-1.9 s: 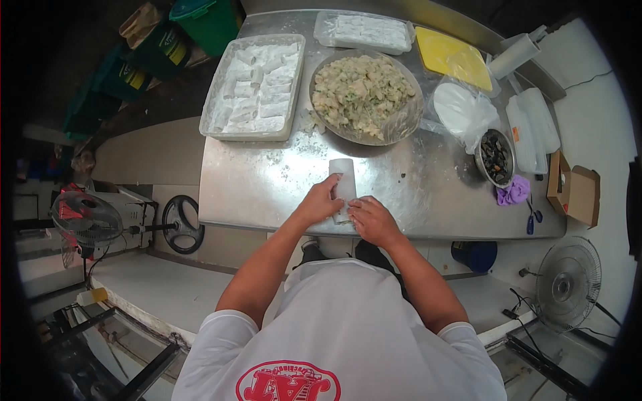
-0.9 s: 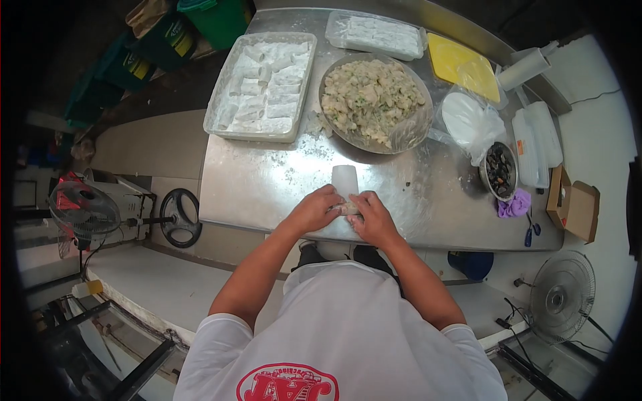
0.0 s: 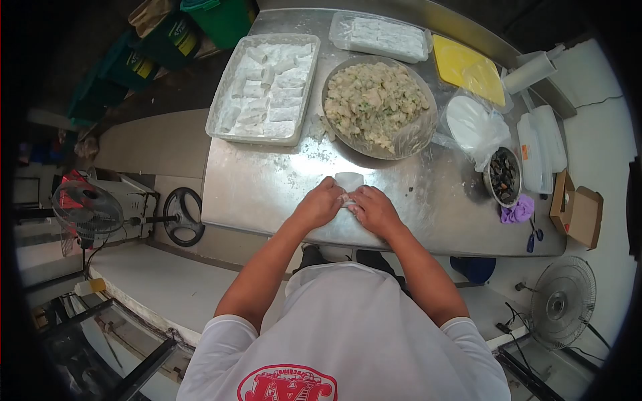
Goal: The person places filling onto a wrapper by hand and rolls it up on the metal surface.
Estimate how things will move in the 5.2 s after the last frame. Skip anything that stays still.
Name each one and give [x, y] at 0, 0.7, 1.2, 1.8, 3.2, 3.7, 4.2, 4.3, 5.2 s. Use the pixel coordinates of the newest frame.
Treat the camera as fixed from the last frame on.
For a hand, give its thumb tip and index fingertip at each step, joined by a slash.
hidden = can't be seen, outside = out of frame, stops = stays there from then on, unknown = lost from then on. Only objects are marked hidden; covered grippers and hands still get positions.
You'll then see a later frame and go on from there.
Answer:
white spring roll: [348, 188] [339, 195] [319, 184] [295, 175] hidden hidden hidden hidden hidden
thin white spring roll wrapper: hidden hidden hidden hidden hidden [455, 116] [431, 163] [394, 174] [344, 183]
left hand: [341, 202]/[343, 193] [335, 207]/[337, 187] [317, 189]/[319, 175] [290, 176]/[293, 156] [462, 153]/[461, 149] [461, 124]/[455, 120] [440, 182]/[435, 180] [394, 211]/[395, 201] [329, 212]/[330, 198]
right hand: [353, 209]/[351, 196] [348, 207]/[343, 192] [323, 198]/[323, 178] [323, 130]/[325, 115] [478, 225]/[479, 219] [499, 257]/[499, 252] [447, 202]/[441, 186] [417, 202]/[414, 189] [359, 213]/[363, 201]

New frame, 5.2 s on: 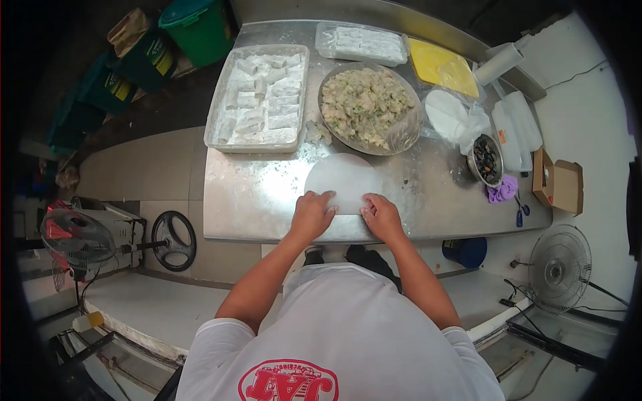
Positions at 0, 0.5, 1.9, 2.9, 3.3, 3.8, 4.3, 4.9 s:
lump of pale filling: hidden hidden [359, 187] [349, 208] [348, 206] [353, 206] [360, 206] [363, 205]
left hand: [335, 211]/[334, 198] [346, 214]/[344, 209] [350, 218]/[340, 194] [345, 216]/[345, 202] [348, 213]/[345, 198] [346, 216]/[348, 201] [350, 214]/[351, 194] [355, 216]/[354, 194]
right hand: [363, 209]/[365, 197] [360, 208]/[363, 195] [364, 203]/[351, 175] [358, 207]/[354, 199] [357, 209]/[356, 201] [416, 178]/[415, 171] [471, 160]/[473, 152] [479, 163]/[478, 162]

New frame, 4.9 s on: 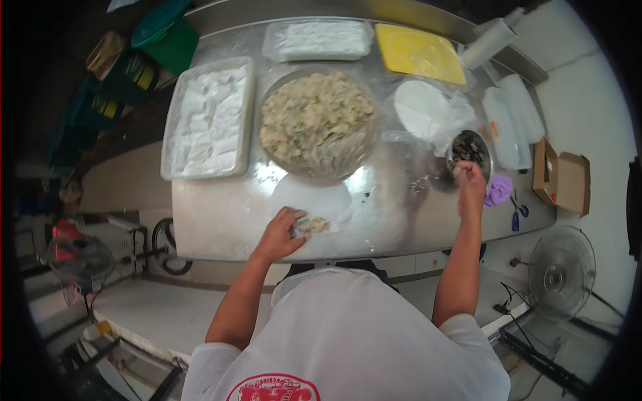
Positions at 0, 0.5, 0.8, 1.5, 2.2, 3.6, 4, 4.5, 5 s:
thin white spring roll wrapper: [312, 204] [312, 204] [312, 204] [313, 200] [308, 203] [309, 204] [313, 205] [327, 204] [315, 203]
lump of pale filling: [314, 226] [305, 229] [306, 232] [307, 228] [305, 234] [305, 234] [310, 233] [326, 231] hidden
left hand: [305, 237]/[305, 214] [307, 235]/[308, 214] [303, 235]/[308, 217] [284, 227]/[277, 215] [281, 237]/[274, 212] [283, 238]/[280, 215] [284, 240]/[281, 215] [311, 238]/[316, 217] [315, 217]/[314, 205]
right hand: [457, 168]/[456, 167] [317, 226]/[317, 215] [315, 233]/[311, 221] [323, 230]/[318, 219] [325, 230]/[316, 222] [325, 226]/[326, 225] [331, 196]/[335, 188] [347, 226]/[354, 222] [322, 230]/[325, 224]

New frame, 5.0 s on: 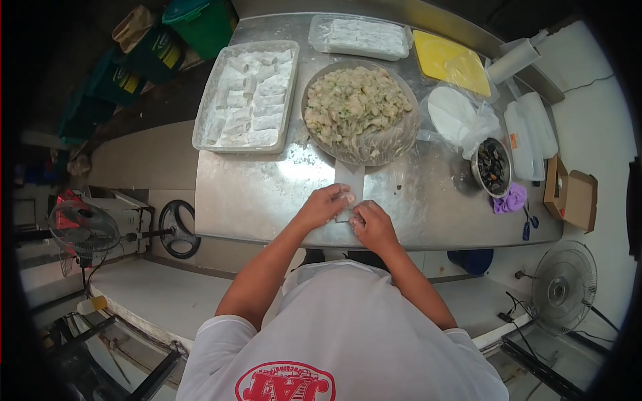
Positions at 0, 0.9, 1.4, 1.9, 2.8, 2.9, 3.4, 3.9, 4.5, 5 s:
thin white spring roll wrapper: [349, 190] [342, 201] [341, 198] [343, 196] [339, 197] [337, 198] [314, 191] [294, 190] [258, 154] hidden
left hand: [350, 203]/[349, 191] [331, 228]/[335, 214] [333, 219]/[335, 212] [335, 216]/[338, 204] [331, 213]/[336, 196] [329, 213]/[334, 194] [312, 196]/[313, 183] [288, 194]/[286, 177] [255, 147]/[253, 136] [220, 69]/[208, 69]
right hand: [356, 216]/[359, 211] [344, 234]/[344, 223] [346, 223]/[344, 211] [347, 219]/[345, 207] [346, 211]/[343, 196] [344, 211]/[340, 197] [317, 207]/[314, 187] [346, 113]/[354, 99] [324, 229]/[323, 219] [383, 228]/[383, 221]

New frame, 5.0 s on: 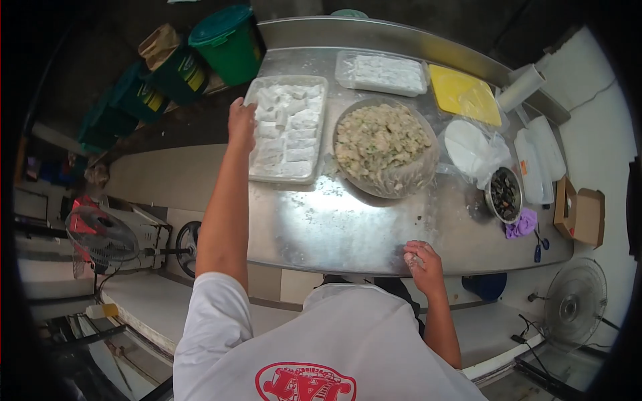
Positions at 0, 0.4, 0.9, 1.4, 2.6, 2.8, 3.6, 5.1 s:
thin white spring roll wrapper: hidden hidden [460, 140] [455, 182] [351, 225] stops
left hand: [256, 100]/[242, 98] [453, 178]/[450, 177] [462, 145]/[459, 144] [465, 199]/[460, 196] [344, 253]/[347, 238] [345, 249]/[346, 234] [357, 255]/[356, 251] [354, 256]/[355, 244]
right hand: [406, 255]/[405, 248] [460, 244]/[459, 238] [493, 270]/[493, 265] [466, 240]/[459, 219] [367, 258]/[373, 248] [367, 251]/[375, 244] [350, 185]/[354, 167] [370, 256]/[365, 245]

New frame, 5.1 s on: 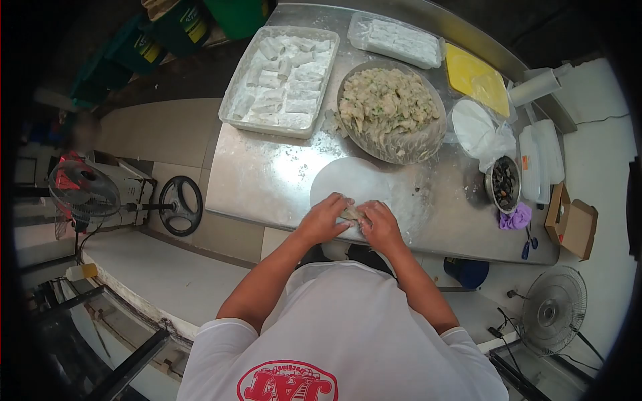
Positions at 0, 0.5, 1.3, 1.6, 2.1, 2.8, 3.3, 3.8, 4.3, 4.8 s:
left hand: [346, 220]/[349, 207] [343, 221]/[348, 208] [342, 219]/[349, 202] [332, 199]/[332, 181] [332, 194]/[329, 177] [330, 194]/[329, 177] [341, 217]/[346, 188] [344, 221]/[348, 206] [344, 221]/[350, 206] [316, 208]/[310, 202]
right hand: [363, 222]/[359, 210] [356, 218]/[354, 209] [362, 216]/[359, 204] [401, 164]/[409, 140] [494, 187]/[496, 185] [496, 178]/[500, 176] [356, 208]/[358, 204] [355, 220]/[355, 206] [364, 216]/[366, 210] [402, 173]/[409, 166]

